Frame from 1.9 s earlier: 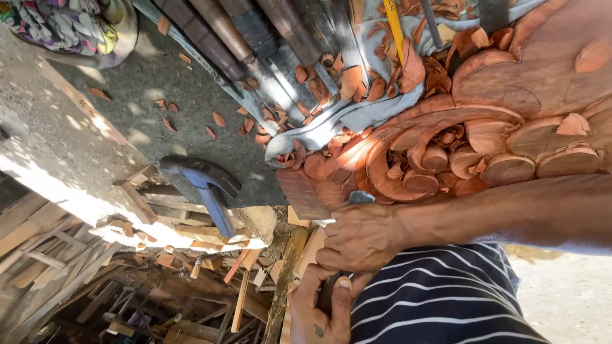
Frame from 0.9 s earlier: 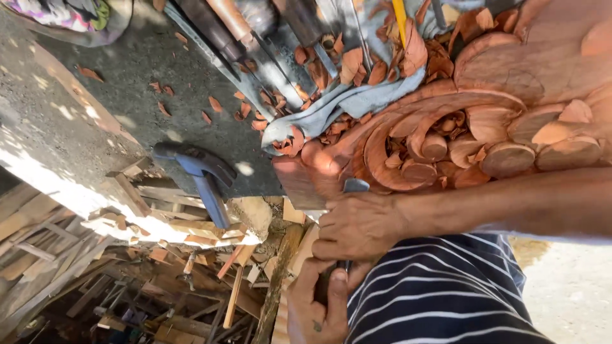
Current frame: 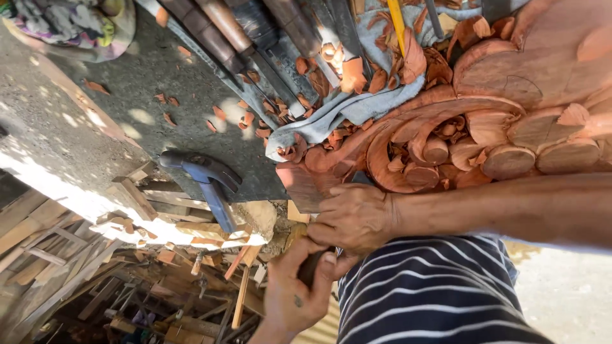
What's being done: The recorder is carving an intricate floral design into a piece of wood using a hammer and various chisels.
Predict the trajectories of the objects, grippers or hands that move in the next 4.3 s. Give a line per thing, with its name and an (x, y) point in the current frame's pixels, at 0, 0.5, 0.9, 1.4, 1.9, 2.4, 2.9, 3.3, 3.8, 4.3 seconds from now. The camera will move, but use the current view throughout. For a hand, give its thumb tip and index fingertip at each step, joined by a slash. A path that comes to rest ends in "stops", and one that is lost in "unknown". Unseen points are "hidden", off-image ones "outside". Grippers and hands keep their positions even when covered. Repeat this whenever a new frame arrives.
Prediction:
claw hammer: (207, 184) (207, 184) (207, 184) (207, 184) (207, 184) (207, 184) (207, 184) (207, 184) (241, 163) (254, 190)
wide chisel with wooden handle: (332, 234) (338, 245) (329, 228) (335, 235) (338, 246) (331, 222) (424, 306) (413, 319) (379, 313) (398, 262)
left hand: (324, 260)/(325, 255) (336, 272)/(335, 266) (326, 257)/(328, 248) (328, 257)/(325, 252) (332, 269)/(330, 261) (324, 259)/(321, 256) (385, 233)/(379, 212) (381, 229)/(374, 200) (259, 188)/(226, 177) (274, 185)/(257, 182)
right hand: (338, 280)/(330, 242) (345, 285)/(331, 252) (329, 269)/(323, 230) (340, 274)/(328, 239) (339, 286)/(335, 249) (324, 265)/(328, 233) (401, 332)/(416, 291) (392, 341)/(403, 296) outside/(349, 312) (342, 317)/(368, 274)

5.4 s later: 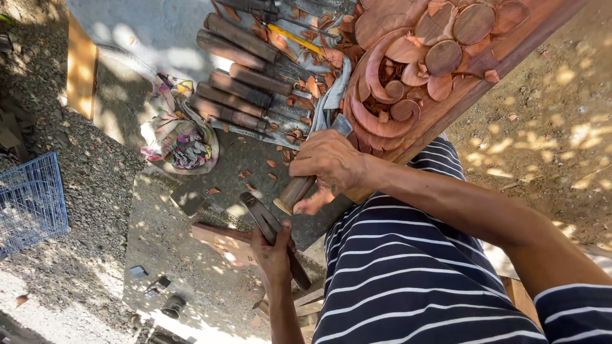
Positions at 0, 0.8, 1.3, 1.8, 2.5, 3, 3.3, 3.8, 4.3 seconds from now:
claw hammer: (272, 232) (287, 214) (255, 242) (241, 239) (250, 241) (286, 239) (281, 233) (280, 232) (271, 216)
wide chisel with wooden handle: (313, 167) (313, 165) (310, 161) (320, 182) (315, 170) (314, 170) (315, 166) (315, 162) (310, 158)
left hand: (287, 221)/(283, 228) (289, 233)/(287, 227) (289, 222)/(282, 221) (276, 228)/(261, 228) (287, 232)/(270, 230) (302, 232)/(284, 227) (307, 240)/(277, 230) (298, 236)/(281, 235) (284, 220)/(273, 221)
right hand: (298, 209)/(309, 176) (303, 199)/(305, 170) (301, 192)/(303, 162) (309, 224)/(307, 189) (308, 212)/(310, 181) (305, 212)/(301, 176) (304, 207)/(304, 175) (306, 201)/(304, 170) (300, 192)/(296, 160)

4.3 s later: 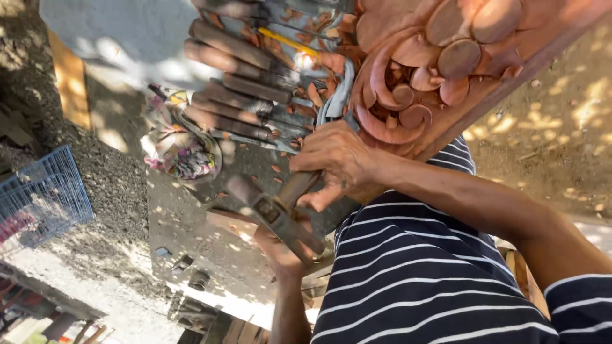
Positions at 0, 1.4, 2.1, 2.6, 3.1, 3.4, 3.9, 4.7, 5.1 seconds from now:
claw hammer: (278, 222) (262, 263) (268, 220) (267, 241) (229, 246) (257, 224) (254, 191) (270, 218) (265, 215)
wide chisel with wooden handle: (314, 166) (312, 170) (312, 163) (313, 168) (308, 157) (308, 163) (307, 141) (376, 242) (335, 246)
left hand: (291, 227)/(280, 229) (294, 229)/(286, 233) (294, 222)/(287, 220) (292, 234)/(282, 235) (275, 226)/(258, 220) (286, 238)/(266, 214) (276, 202)/(267, 196) (284, 229)/(266, 223) (304, 314)/(337, 246)
right hand: (304, 204)/(298, 169) (306, 209)/(298, 174) (300, 194)/(297, 162) (306, 204)/(298, 169) (299, 184)/(300, 151) (296, 190)/(293, 152) (291, 162)/(293, 135) (352, 271)/(350, 218) (328, 301)/(300, 224)

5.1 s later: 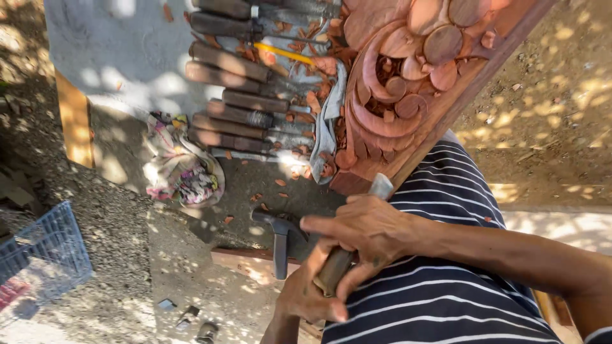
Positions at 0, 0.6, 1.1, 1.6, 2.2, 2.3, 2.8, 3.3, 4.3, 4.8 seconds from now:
wide chisel with wooden handle: (350, 241) (323, 191) (328, 182) (329, 184) (327, 178) (326, 173) (311, 158) (322, 186) (324, 178) (322, 173)
left hand: (329, 312)/(352, 243) (313, 220)/(327, 207) (318, 212)/(335, 205) (313, 216)/(335, 206) (315, 205)/(333, 196) (315, 205)/(331, 196) (288, 179)/(314, 178) (328, 221)/(335, 207) (319, 205)/(334, 204) (319, 198)/(330, 194)
right hand: (351, 299)/(312, 223) (316, 242)/(327, 192) (327, 244)/(337, 186) (328, 245)/(335, 187) (314, 197)/(324, 177) (313, 196)/(322, 179) (298, 199)/(305, 165) (310, 225)/(309, 186) (312, 206)/(312, 182) (308, 201)/(304, 172)

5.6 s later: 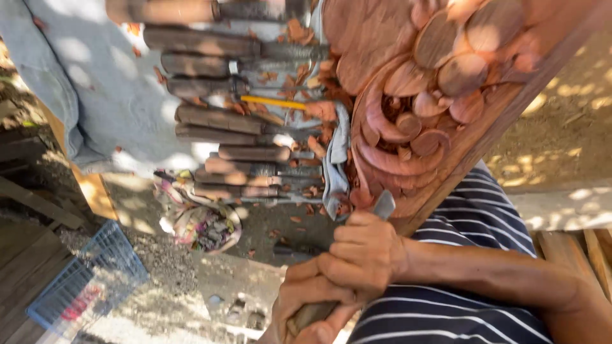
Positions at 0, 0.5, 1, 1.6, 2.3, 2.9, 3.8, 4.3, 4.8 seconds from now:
wide chisel with wooden handle: (339, 272) (338, 239) (317, 215) (340, 248) (342, 241) (341, 244) (343, 256) (334, 241) (334, 262)
left hand: (333, 315)/(347, 289) (338, 285)/(351, 260) (307, 265)/(329, 246) (335, 297)/(353, 271) (335, 290)/(353, 265) (334, 302)/(355, 280) (342, 304)/(360, 274) (328, 287)/(346, 262) (306, 326)/(334, 281)
right hand: (329, 278)/(325, 255) (325, 278)/(319, 235) (301, 245)/(301, 214) (330, 294)/(323, 248) (329, 277)/(323, 241) (337, 283)/(335, 245) (332, 263)/(326, 248) (320, 255)/(316, 228) (319, 289)/(322, 244)

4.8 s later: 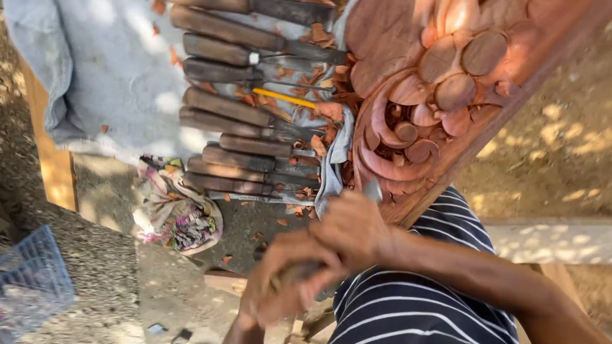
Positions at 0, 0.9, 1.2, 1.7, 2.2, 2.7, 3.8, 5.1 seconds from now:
claw hammer: (261, 252) (285, 285) (273, 302) (403, 303) (372, 256) (431, 278) (336, 255) (290, 262)
wide chisel with wooden handle: (327, 241) (555, 149) (526, 129) hidden hidden hidden (391, 204) (347, 214)
left hand: (305, 289)/(327, 259) (307, 302)/(277, 271) (295, 321)/(243, 290) (440, 325)/outside (409, 266)/(530, 308) (503, 313)/(596, 340) (340, 262)/(365, 256) (362, 268)/(345, 196)
right hand: (307, 274)/(314, 228) (442, 158)/(458, 135) (426, 140)/(439, 120) (419, 135)/(430, 117) (431, 131)/(436, 119) (376, 140)/(379, 128) (378, 215)/(380, 200) (346, 232)/(328, 219)

